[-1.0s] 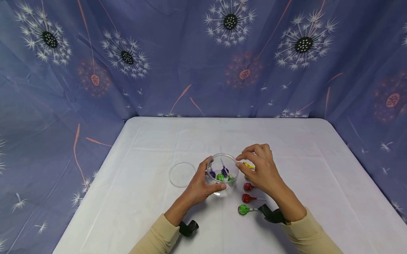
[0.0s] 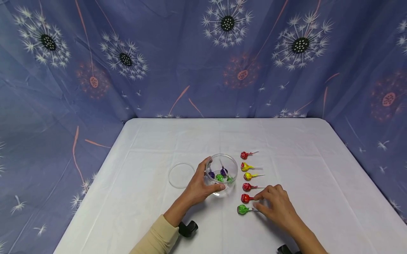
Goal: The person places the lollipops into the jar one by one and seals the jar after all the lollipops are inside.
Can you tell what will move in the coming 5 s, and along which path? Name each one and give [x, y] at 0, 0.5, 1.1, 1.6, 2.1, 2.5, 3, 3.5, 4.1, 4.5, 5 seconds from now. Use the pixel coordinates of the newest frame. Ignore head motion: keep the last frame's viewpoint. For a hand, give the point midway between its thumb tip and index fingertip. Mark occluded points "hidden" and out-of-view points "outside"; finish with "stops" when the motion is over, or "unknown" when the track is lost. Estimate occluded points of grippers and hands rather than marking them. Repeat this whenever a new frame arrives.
green lollipop: [243, 210] [243, 210] [243, 210] [244, 210] [247, 197] [240, 177] [223, 170] [218, 169] stops
right hand: [259, 205] [259, 212] [258, 212] [256, 206] [253, 192] [246, 174] [227, 164] [220, 163] [220, 162] [225, 161] [249, 170]

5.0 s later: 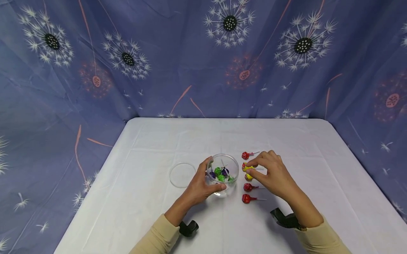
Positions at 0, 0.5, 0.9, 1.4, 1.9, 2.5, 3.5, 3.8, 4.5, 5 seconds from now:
red lollipop: [247, 199] [247, 199] [247, 199] [248, 199] [248, 199] [254, 193] [224, 170] [221, 172] [220, 175] [212, 183]
right hand: [251, 171] [266, 191] [262, 200] [260, 201] [261, 201] [261, 191] [229, 167] [225, 169] [224, 170] [229, 167]

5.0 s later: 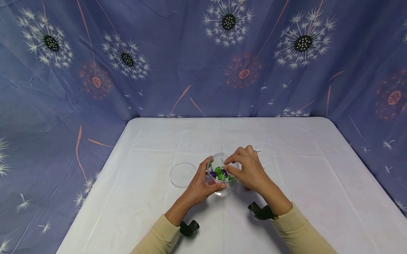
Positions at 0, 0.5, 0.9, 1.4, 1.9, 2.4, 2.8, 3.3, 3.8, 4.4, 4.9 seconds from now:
red lollipop: [249, 187] [249, 187] [249, 187] [249, 187] [249, 187] [250, 187] [250, 186] [255, 182] [242, 169] [226, 169] [223, 170]
right hand: [229, 167] [258, 170] [265, 178] [265, 185] [264, 189] [264, 189] [264, 187] [261, 178] [249, 164] [231, 163] [226, 164]

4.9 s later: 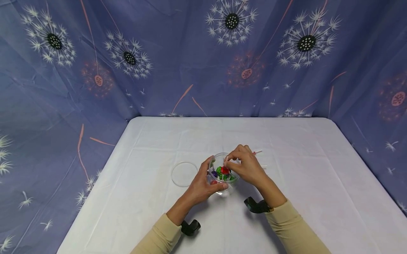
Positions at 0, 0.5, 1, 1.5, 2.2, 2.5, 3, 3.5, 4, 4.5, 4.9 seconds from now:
yellow lollipop: [252, 176] [252, 176] [252, 176] [252, 176] [252, 176] [252, 176] [252, 176] [255, 178] [258, 172] [249, 163] [235, 164]
right hand: [228, 164] [227, 165] [234, 161] [259, 165] [264, 173] [264, 176] [265, 178] [267, 176] [267, 167] [258, 156] [240, 158]

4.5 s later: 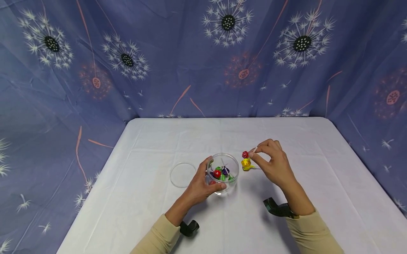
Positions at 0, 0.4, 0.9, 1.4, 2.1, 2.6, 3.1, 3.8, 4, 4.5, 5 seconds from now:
yellow lollipop: [246, 162] [233, 164] [225, 169] [224, 170] [229, 188] stops
yellow lollipop: [247, 168] [247, 168] [247, 168] [247, 168] [247, 168] [247, 168] [247, 168] [247, 166] [248, 166] [248, 166] [255, 168]
right hand: [255, 156] [238, 158] [229, 162] [227, 164] [238, 158] [258, 156] [265, 161] [263, 166] [262, 167] [263, 167] [264, 162]

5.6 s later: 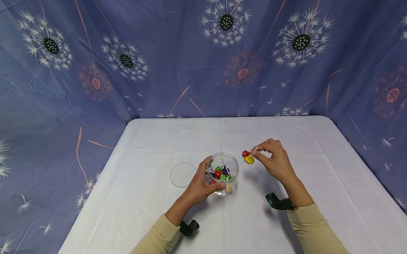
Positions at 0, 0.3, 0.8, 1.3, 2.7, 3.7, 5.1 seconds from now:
yellow lollipop: [249, 159] [245, 158] [233, 161] [225, 166] [229, 173] stops
right hand: [256, 153] [251, 151] [237, 154] [227, 160] [230, 156] [259, 145] [260, 153]

